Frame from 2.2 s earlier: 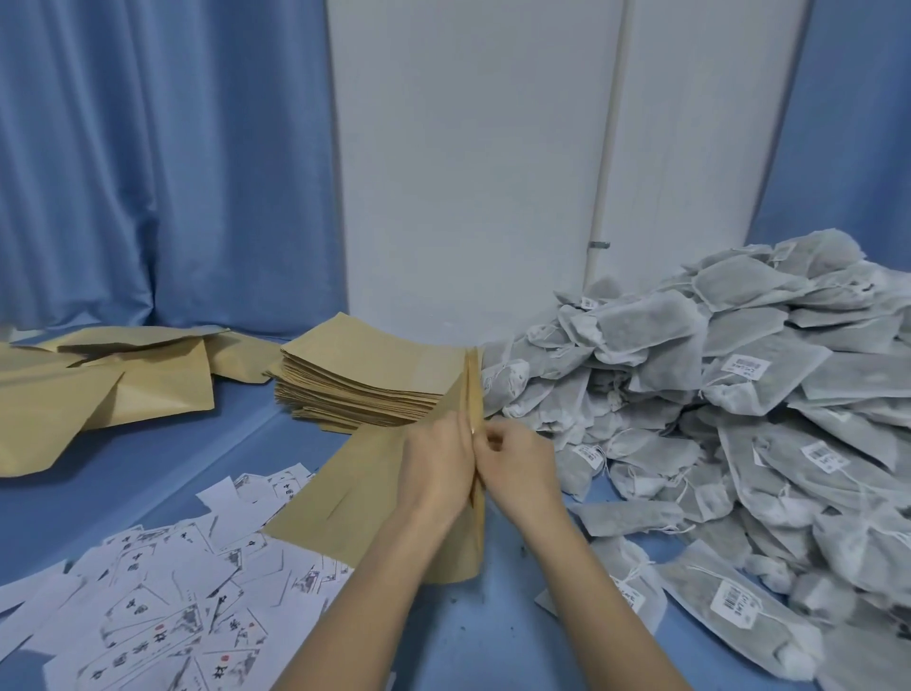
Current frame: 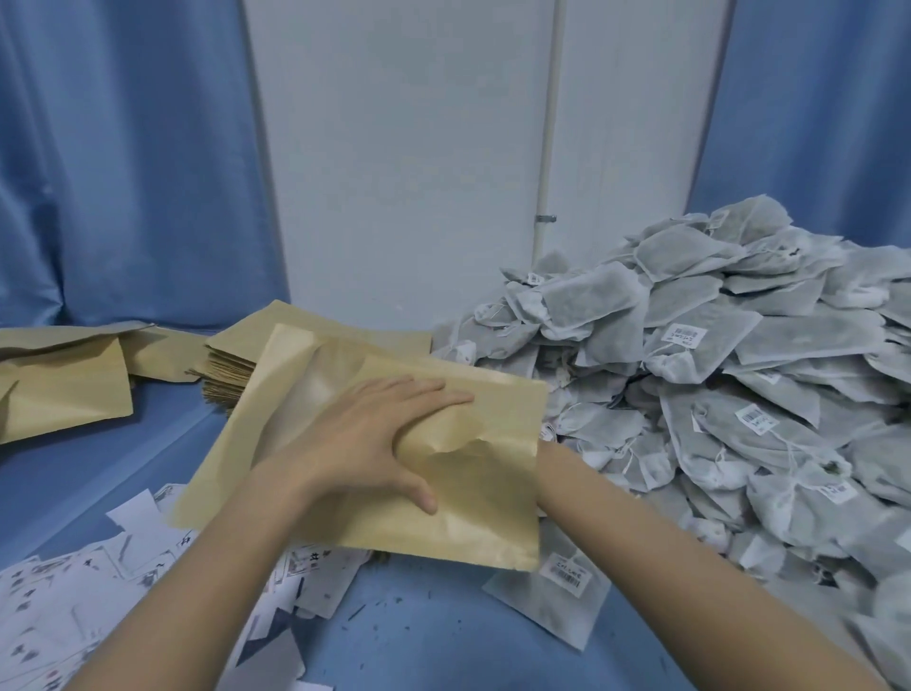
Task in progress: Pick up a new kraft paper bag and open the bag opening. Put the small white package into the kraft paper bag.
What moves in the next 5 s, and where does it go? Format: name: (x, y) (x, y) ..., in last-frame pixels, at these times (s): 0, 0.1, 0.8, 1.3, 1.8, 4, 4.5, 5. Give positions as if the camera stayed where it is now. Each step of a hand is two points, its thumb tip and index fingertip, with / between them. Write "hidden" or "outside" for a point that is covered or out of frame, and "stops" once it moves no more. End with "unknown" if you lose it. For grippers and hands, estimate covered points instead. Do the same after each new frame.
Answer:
kraft paper bag: (377, 449) (353, 458) (346, 498) (369, 503) (360, 509) (418, 507) (400, 498) (397, 501)
small white package: (555, 584) (555, 584) (559, 586) (515, 465) hidden hidden hidden hidden
small white package: hidden hidden (601, 439) (601, 439) (601, 439) (601, 439) (585, 437) (555, 463)
left hand: (440, 510)/(478, 393) (415, 514)/(454, 401) (402, 545)/(433, 433) (422, 546)/(451, 436) (425, 544)/(448, 437) (478, 548)/(497, 439) (473, 530)/(476, 424) (461, 532)/(474, 428)

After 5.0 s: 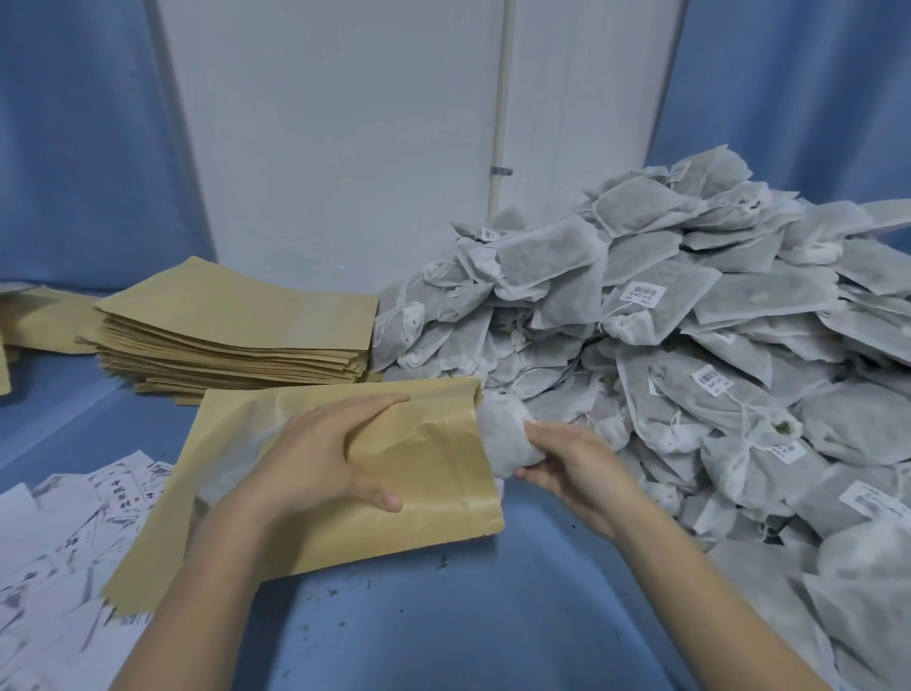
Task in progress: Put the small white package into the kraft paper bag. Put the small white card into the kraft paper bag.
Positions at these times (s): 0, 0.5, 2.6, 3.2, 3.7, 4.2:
kraft paper bag: (327, 484) (309, 497) (284, 478) (204, 399) outside outside
left hand: (403, 513)/(417, 398) (433, 485)/(434, 401) (417, 440)/(418, 400) (385, 377)/(402, 336) (101, 442)/(117, 399) (80, 444)/(92, 407)
right hand: (516, 427)/(502, 439) (409, 450)/(397, 437) unknown

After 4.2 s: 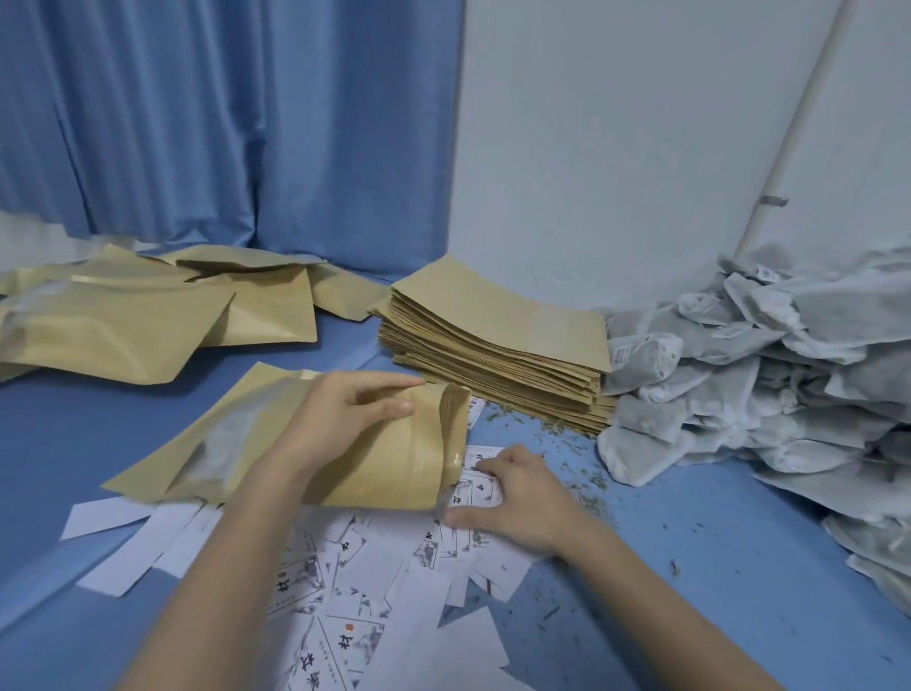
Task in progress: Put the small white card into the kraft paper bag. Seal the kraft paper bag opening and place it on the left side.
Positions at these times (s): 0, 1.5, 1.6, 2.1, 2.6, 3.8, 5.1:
kraft paper bag: (306, 442) (447, 421) (483, 410) (682, 308) (837, 294) (847, 438) (877, 463)
left hand: (413, 405)/(424, 377) (503, 361)/(519, 336) (528, 350)/(547, 325) (847, 226)/(712, 183) (814, 201)/(846, 194) (736, 254)/(740, 267) (747, 229)/(768, 254)
right hand: (443, 518)/(475, 482) (508, 408)/(513, 405) (519, 390)/(517, 384) (674, 285)/(679, 314) (836, 178)/(807, 208) (856, 291)/(819, 202) (784, 258)/(823, 264)

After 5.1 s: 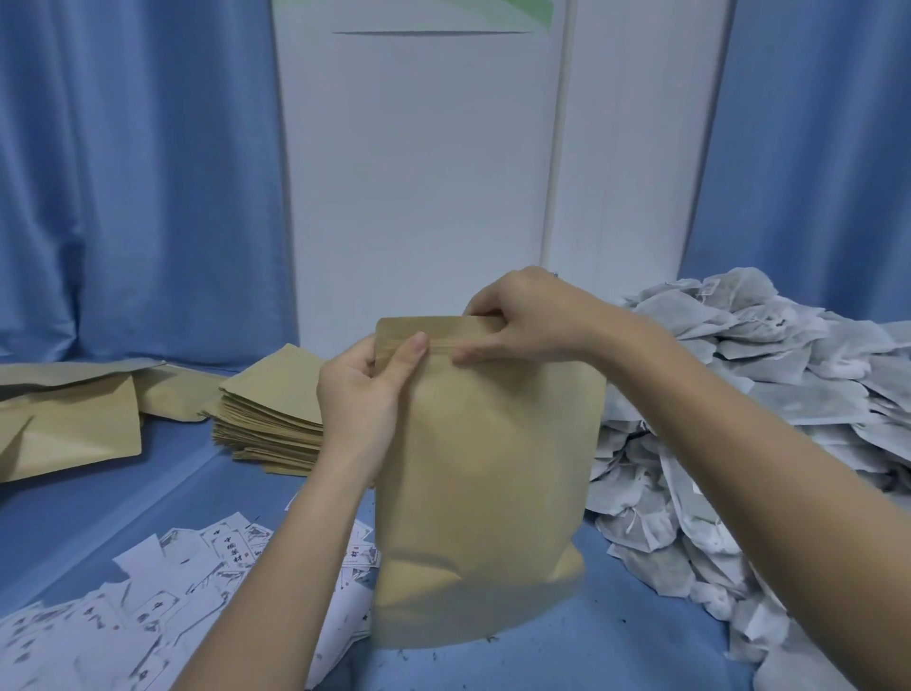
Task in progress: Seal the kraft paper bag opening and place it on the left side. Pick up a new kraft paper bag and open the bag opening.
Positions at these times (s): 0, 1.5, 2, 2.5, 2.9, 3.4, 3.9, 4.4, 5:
kraft paper bag: (484, 482) (517, 492) (500, 496) (492, 497) (479, 459) (50, 306) outside stops
kraft paper bag: (282, 382) (282, 382) (282, 382) (282, 382) (282, 382) (282, 382) (323, 389) (313, 408) (327, 348)
left hand: (420, 332)/(430, 349) (446, 332)/(449, 366) (405, 337)/(389, 394) (452, 490)/(437, 465) (373, 386)/(410, 387) (133, 414)/(183, 385) (237, 425)/(243, 434) (299, 413)/(302, 429) (266, 432)/(305, 338)
right hand: (446, 349)/(476, 348) (445, 312)/(467, 324) (498, 299)/(553, 350) (595, 325)/(594, 330) (554, 447)/(533, 433) (146, 304)/(145, 347) (284, 426)/(319, 391) (307, 452)/(302, 442) (378, 306)/(339, 333)

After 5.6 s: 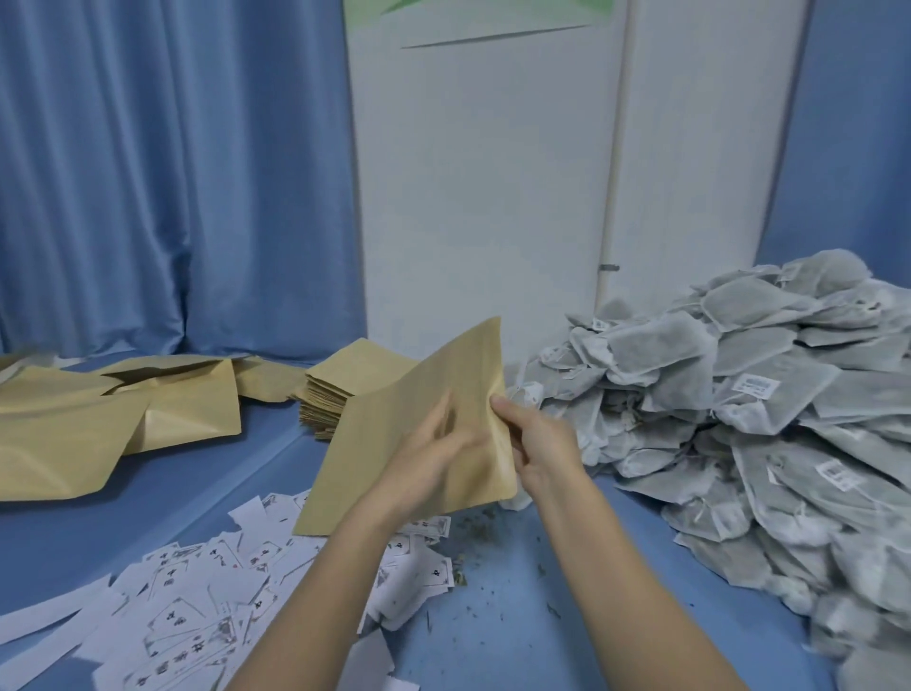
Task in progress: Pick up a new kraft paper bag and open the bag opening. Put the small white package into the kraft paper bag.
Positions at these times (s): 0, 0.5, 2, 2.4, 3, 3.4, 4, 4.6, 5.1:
kraft paper bag: (416, 435) (454, 444) (500, 406) (538, 413) (515, 440) (522, 452) (534, 465) (531, 473) (515, 467)
small white package: (683, 382) (683, 382) (683, 382) (683, 382) (683, 382) (683, 382) (683, 382) (683, 382) (702, 380)
left hand: (499, 431)/(456, 379) (481, 378)/(484, 395) (537, 411)/(539, 403) (598, 477)/(603, 475) (596, 503)/(629, 368) (589, 468)/(561, 380) (618, 473)/(585, 389) (629, 493)/(607, 398) (606, 474)/(575, 388)
right hand: (485, 406)/(486, 411) (474, 423)/(476, 422) (554, 424)/(548, 409) unknown

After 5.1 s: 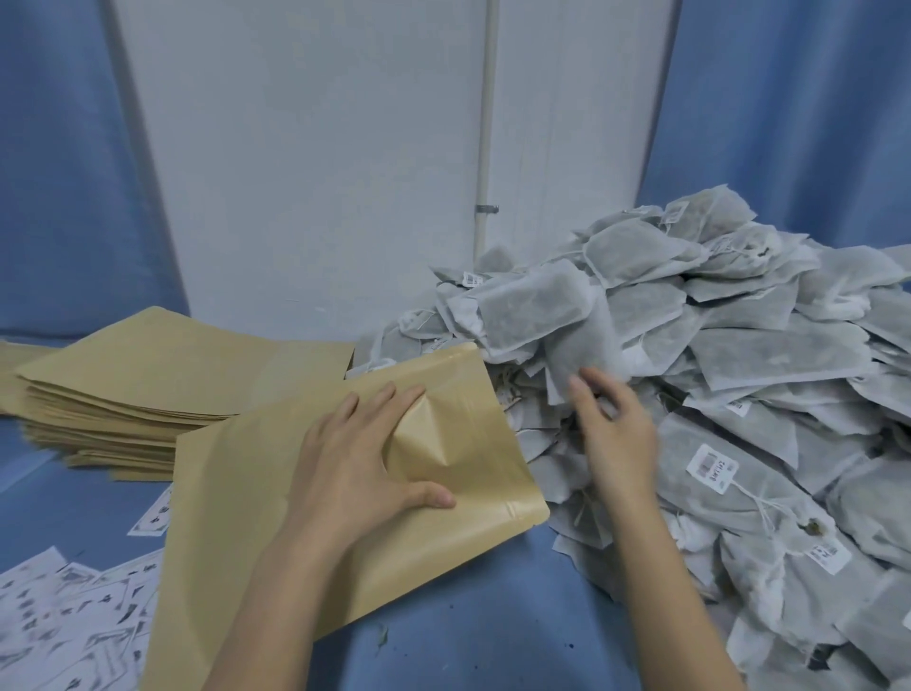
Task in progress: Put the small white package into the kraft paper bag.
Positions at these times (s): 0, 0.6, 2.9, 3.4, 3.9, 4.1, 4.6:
kraft paper bag: (342, 499) (348, 499) (388, 485) (390, 518) (388, 526) (408, 528) (392, 525)
small white package: (584, 350) (544, 399) hidden hidden hidden hidden hidden
small white package: (715, 477) (715, 477) (715, 477) (725, 500) (641, 400) (594, 412) (570, 451)
left hand: (464, 498)/(425, 374) (468, 517)/(441, 380) (483, 543)/(482, 391) (512, 556)/(494, 396) (513, 549)/(495, 398) (523, 551)/(504, 393) (514, 556)/(513, 419)
right hand: (571, 377)/(582, 362) (565, 395)/(572, 367) unknown

